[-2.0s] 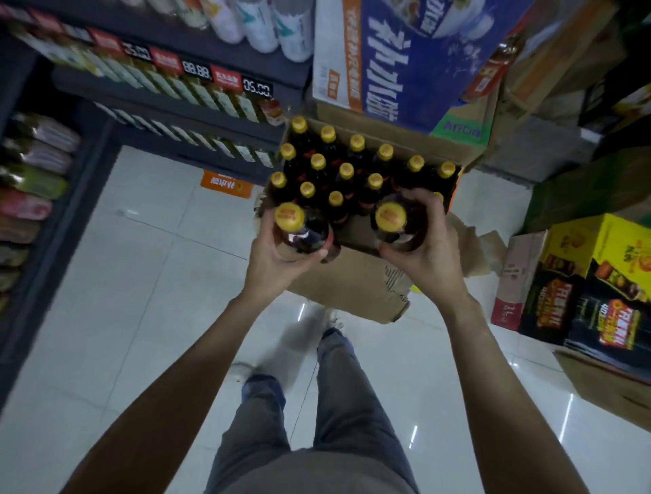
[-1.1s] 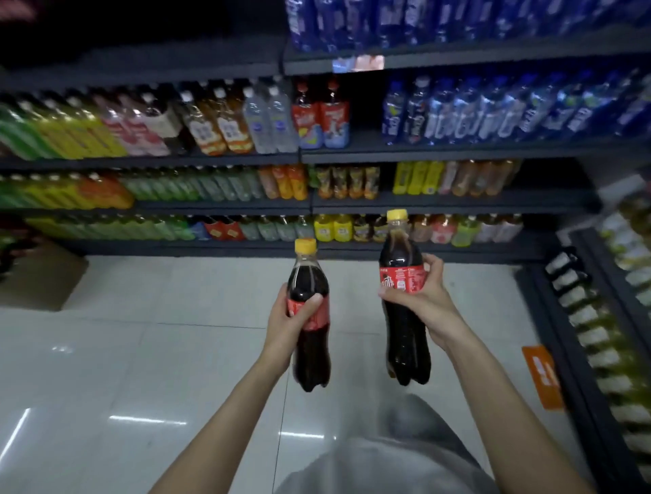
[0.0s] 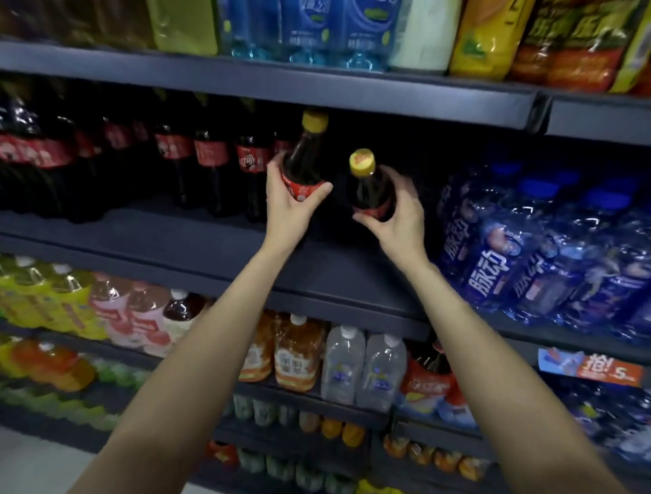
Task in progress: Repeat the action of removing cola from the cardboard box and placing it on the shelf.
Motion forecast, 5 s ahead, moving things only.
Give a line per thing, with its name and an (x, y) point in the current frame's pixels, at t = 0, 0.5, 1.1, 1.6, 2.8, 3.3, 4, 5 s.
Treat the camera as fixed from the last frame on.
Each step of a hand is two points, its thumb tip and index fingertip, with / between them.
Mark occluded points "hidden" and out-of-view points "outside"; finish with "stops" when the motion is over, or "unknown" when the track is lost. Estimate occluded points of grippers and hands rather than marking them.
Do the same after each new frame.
yellow-capped cola bottle: (372, 199) (341, 168) (348, 160) stops
left hand: (331, 184)/(289, 160) (318, 194)/(279, 153) (310, 207)/(278, 160) (301, 218)/(287, 196) unknown
right hand: (354, 216)/(380, 172) (332, 173)/(357, 140) (340, 184)/(368, 147) (345, 212)/(356, 192) unknown

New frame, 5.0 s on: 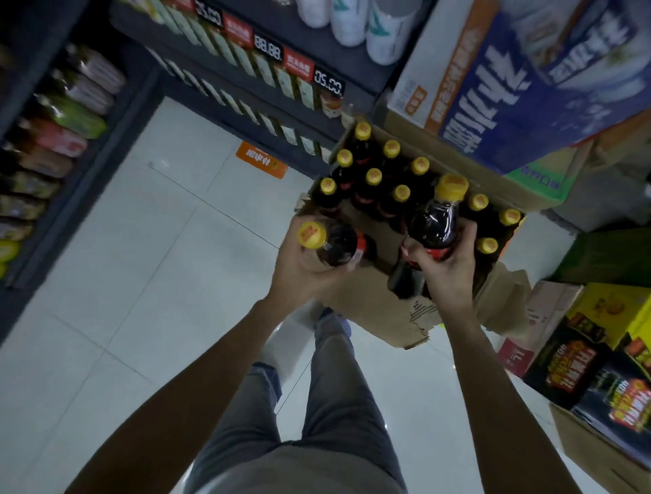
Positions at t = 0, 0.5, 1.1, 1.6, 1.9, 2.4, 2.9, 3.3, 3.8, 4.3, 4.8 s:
yellow-capped cola bottle: (339, 244) outside outside hidden hidden outside outside outside outside stops
yellow-capped cola bottle: (429, 236) (105, 317) outside outside outside outside outside outside outside stops
left hand: (357, 264)/(329, 223) outside outside unknown
right hand: (405, 242)/(439, 219) (60, 320)/(73, 282) outside outside unknown

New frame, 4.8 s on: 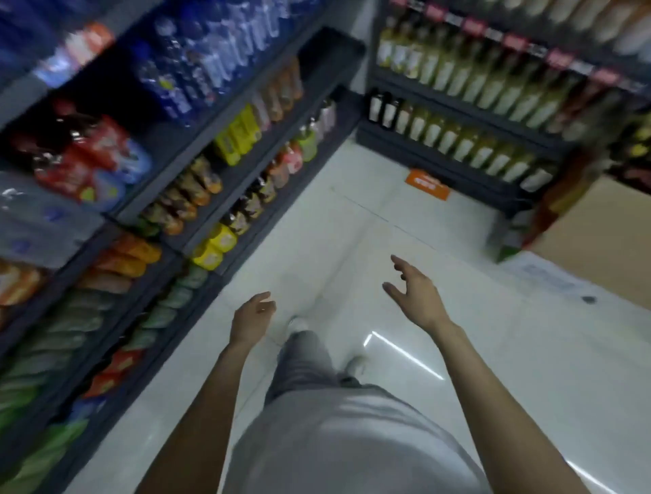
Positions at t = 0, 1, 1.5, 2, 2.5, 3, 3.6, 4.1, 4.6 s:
yellow-capped cola bottle: hidden outside outside outside outside outside (279, 272) outside outside
yellow-capped cola bottle: hidden outside outside outside outside outside (332, 158) outside outside
left hand: (274, 305)/(272, 295) (637, 181)/(636, 178) outside outside outside outside (297, 239)/(210, 260) outside outside
right hand: (383, 283)/(393, 255) outside outside outside outside outside (309, 183)/(288, 142) outside outside

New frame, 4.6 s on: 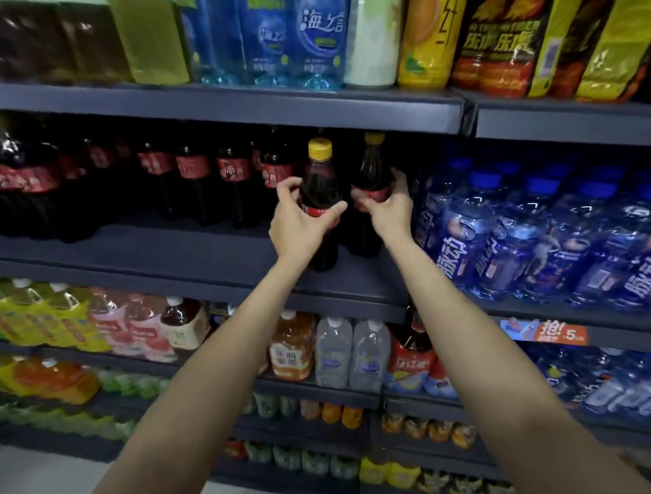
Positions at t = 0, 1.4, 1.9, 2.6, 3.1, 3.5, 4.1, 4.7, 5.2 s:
yellow-capped cola bottle: (370, 196) (362, 183) stops
left hand: (344, 201)/(303, 184) (375, 310)/(367, 286) outside unknown
right hand: (346, 191)/(382, 171) (428, 304)/(427, 270) outside unknown

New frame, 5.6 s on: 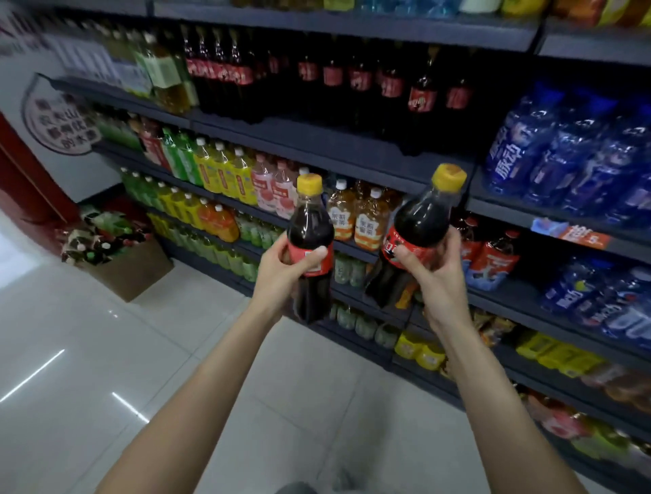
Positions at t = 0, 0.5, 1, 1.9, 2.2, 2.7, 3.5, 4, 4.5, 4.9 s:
yellow-capped cola bottle: (310, 252) (362, 106) (387, 99) stops
yellow-capped cola bottle: (415, 239) (429, 118) (437, 110) stops
left hand: (329, 253)/(316, 236) (375, 115)/(361, 95) (400, 91)/(388, 88) (388, 140)/(394, 134) (428, 287)/(436, 291) outside unknown
right hand: (393, 249)/(423, 218) (410, 132)/(445, 107) (425, 105)/(459, 99) (431, 170)/(439, 167) (465, 336)/(473, 329) outside unknown

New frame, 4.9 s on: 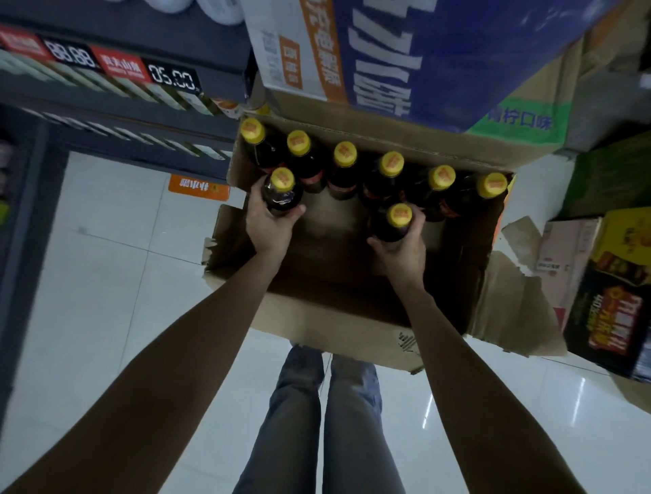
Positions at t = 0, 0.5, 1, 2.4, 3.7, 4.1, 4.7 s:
yellow-capped cola bottle: (281, 194) (142, 323) outside hidden hidden hidden hidden
yellow-capped cola bottle: (391, 224) (322, 255) outside hidden hidden hidden hidden
left hand: (304, 206)/(268, 179) (181, 335)/(154, 277) outside unknown
right hand: (370, 242)/(403, 205) (300, 293)/(321, 203) outside unknown

